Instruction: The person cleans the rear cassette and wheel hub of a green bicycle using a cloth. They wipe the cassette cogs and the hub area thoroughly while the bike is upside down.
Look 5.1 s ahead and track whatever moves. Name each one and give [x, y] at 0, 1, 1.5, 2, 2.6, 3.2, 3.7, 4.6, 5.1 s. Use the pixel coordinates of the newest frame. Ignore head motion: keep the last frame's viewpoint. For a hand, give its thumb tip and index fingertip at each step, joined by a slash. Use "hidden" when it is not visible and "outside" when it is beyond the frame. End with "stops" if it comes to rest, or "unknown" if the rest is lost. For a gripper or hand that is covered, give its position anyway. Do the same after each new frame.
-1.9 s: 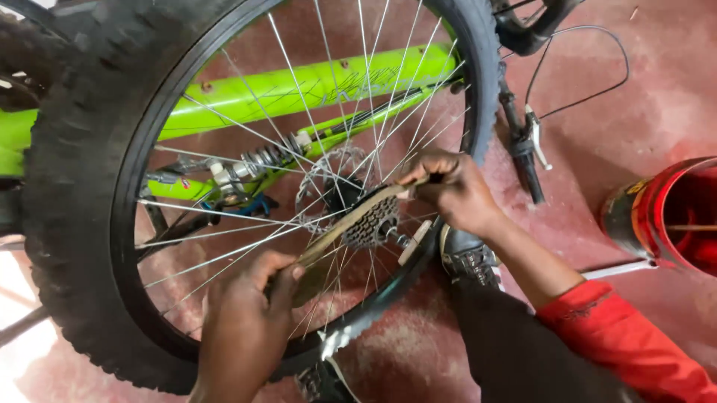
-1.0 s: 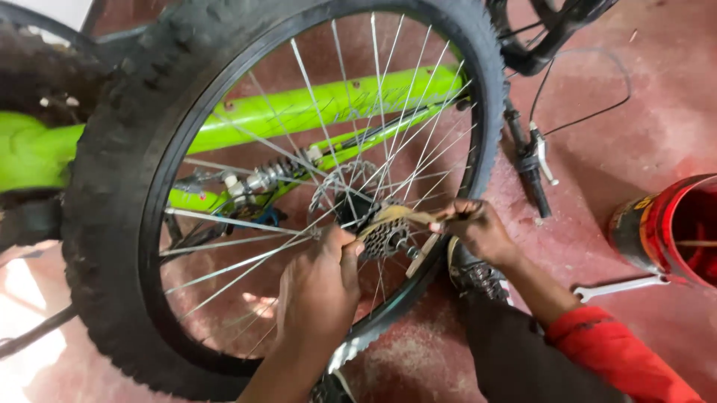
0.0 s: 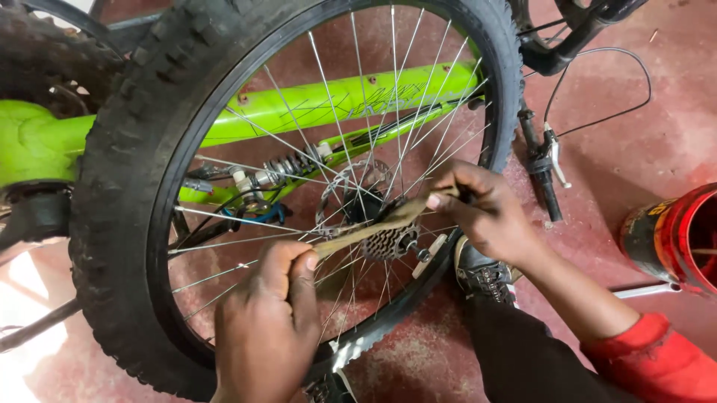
olive-brown cloth rag: [372, 228] [383, 235] [411, 257] [387, 220] [398, 217] [401, 224] [404, 218] [347, 259] [348, 290]
left hand: [306, 265]/[306, 255] [335, 278]/[334, 290] [373, 304]/[363, 285] [353, 253]/[349, 248] [362, 248]/[357, 248] [358, 255]/[353, 269] [364, 242]/[358, 251] [319, 313]/[335, 290] [289, 292]/[298, 270]
right hand: [430, 203]/[435, 206] [416, 211]/[412, 213] [455, 255]/[445, 243] [417, 216]/[403, 207] [424, 219]/[414, 204] [446, 216]/[432, 213] [451, 217]/[442, 214] [418, 302]/[368, 230] [413, 280]/[417, 288]

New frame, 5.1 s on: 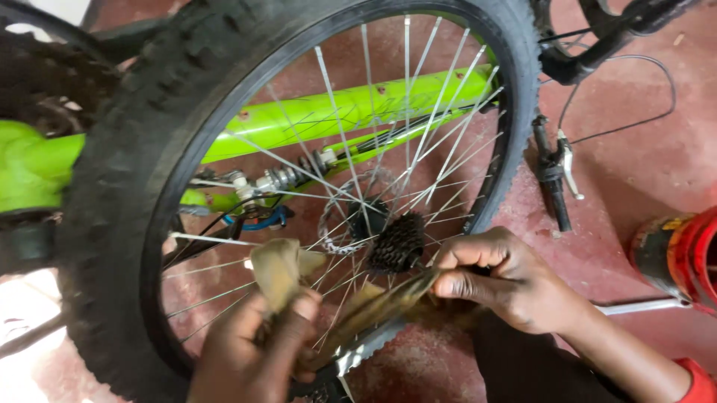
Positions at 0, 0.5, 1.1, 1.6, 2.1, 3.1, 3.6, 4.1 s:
olive-brown cloth rag: [364, 305] [425, 280] [448, 289] [400, 297] [417, 290] [512, 277] [479, 292] [429, 364]
left hand: [305, 306]/[312, 281] [438, 356]/[438, 306] [413, 323]/[409, 323] [422, 332]/[410, 297] [375, 296]/[384, 287] [448, 390]/[431, 380] unknown
right hand: [431, 297]/[435, 305] [459, 281]/[433, 254] [519, 252]/[531, 252] [451, 363]/[427, 294] [481, 288]/[498, 273] [581, 228]/[560, 222] [504, 245]/[507, 249] [443, 338]/[444, 335]

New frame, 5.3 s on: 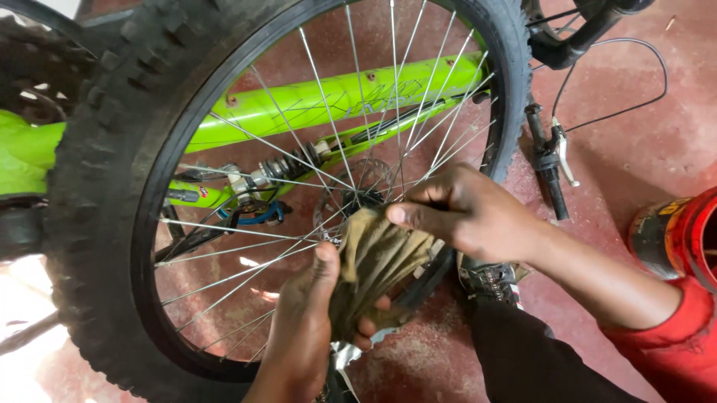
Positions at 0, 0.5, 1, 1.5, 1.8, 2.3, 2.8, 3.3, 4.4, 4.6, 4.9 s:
olive-brown cloth rag: [372, 263] [373, 222] [372, 215] [378, 213] [384, 213] [387, 215] [380, 214] [385, 213] [393, 206] stops
left hand: [332, 252]/[372, 276] [361, 270]/[358, 260] [358, 262]/[351, 261] [357, 269]/[351, 250] [360, 264]/[356, 253] [362, 241]/[361, 273] [373, 244]/[361, 265] [370, 245]/[355, 279] [368, 234]/[374, 255] [378, 241]/[379, 256] [381, 244]/[378, 259]
right hand: [397, 220]/[441, 246] [403, 232]/[428, 211] [406, 209]/[416, 198] [420, 215]/[416, 208] [421, 216]/[430, 214] [428, 207]/[428, 211] [424, 203]/[420, 203] [429, 211]/[436, 209] [419, 212]/[419, 206] [419, 205]/[415, 191] [416, 212]/[409, 192]

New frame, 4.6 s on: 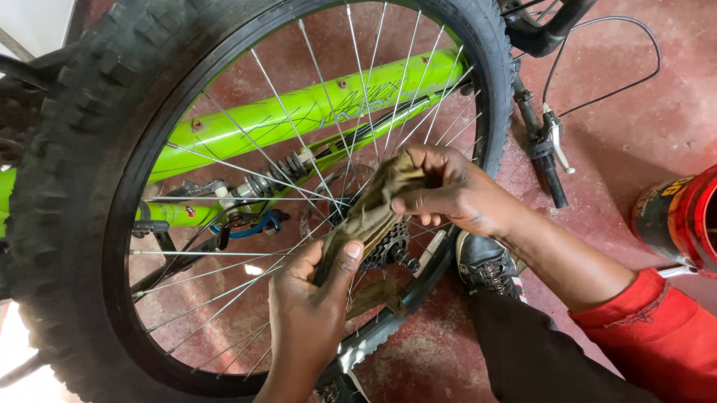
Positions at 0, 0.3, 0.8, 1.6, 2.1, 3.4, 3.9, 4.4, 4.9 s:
olive-brown cloth rag: [372, 213] [371, 213] [369, 210] [377, 205] [380, 207] stops
left hand: [357, 250]/[361, 264] [361, 251]/[361, 267] [353, 251]/[349, 249] [346, 251]/[335, 245] [348, 255]/[340, 242] [351, 249]/[348, 244] [356, 238]/[351, 253] [364, 241]/[352, 255] [360, 247]/[358, 238]
right hand: [397, 209]/[392, 195] [395, 217]/[387, 196] [394, 217]/[404, 201] [401, 217]/[407, 204] [407, 219]/[415, 206] [412, 218]/[414, 201] [404, 218]/[411, 196] [400, 218]/[403, 205] [408, 216]/[409, 200]

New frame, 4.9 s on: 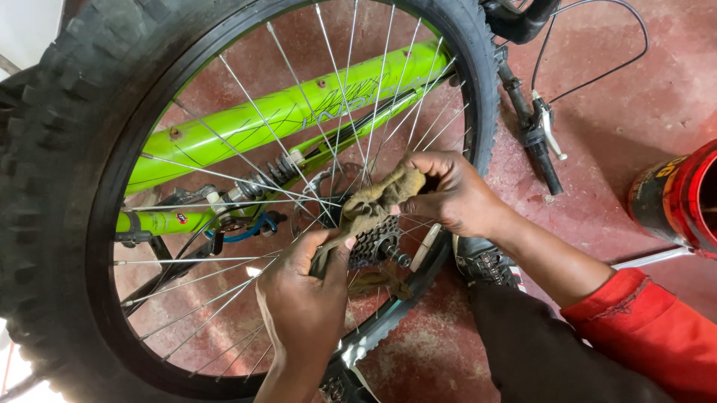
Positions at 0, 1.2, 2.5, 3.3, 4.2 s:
olive-brown cloth rag: [370, 207] [368, 208] [374, 207] [378, 205] [394, 209]
left hand: [344, 247]/[342, 239] [347, 233]/[340, 257] [341, 230]/[328, 238] [348, 230]/[333, 249] [354, 235]/[337, 241]
right hand: [394, 213]/[394, 197] [397, 218]/[386, 196] [398, 219]/[415, 216] [409, 217]/[410, 212] [415, 230]/[420, 225]

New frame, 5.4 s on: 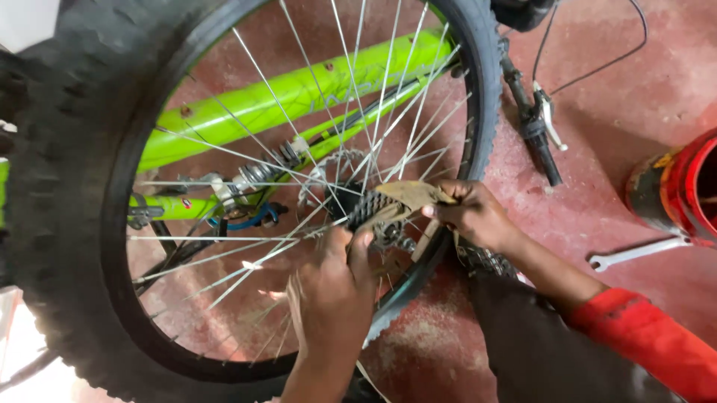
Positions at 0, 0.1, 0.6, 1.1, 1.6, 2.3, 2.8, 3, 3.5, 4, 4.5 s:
olive-brown cloth rag: [401, 201] [387, 208] [404, 202] [377, 220] [360, 272] [381, 309] [370, 285] [393, 282] [394, 297] [387, 280] [377, 251]
left hand: [361, 238]/[352, 258] [347, 258]/[340, 275] [365, 256]/[355, 269] [348, 282]/[341, 288] [365, 337]/[362, 359] [336, 325]/[376, 316] [374, 332]/[334, 270] [360, 317]/[336, 275] [383, 317]/[388, 294] [350, 302]/[366, 302] [344, 286]/[340, 274]
right hand: [428, 213]/[442, 217] [421, 205]/[424, 214] [440, 193]/[444, 205] [416, 200]/[412, 203] [396, 225]/[381, 214] [412, 332]/[363, 264] [430, 232]/[433, 236] [446, 214]/[453, 223] [389, 308]/[386, 295] [437, 274]/[431, 262] [406, 251]/[404, 248]

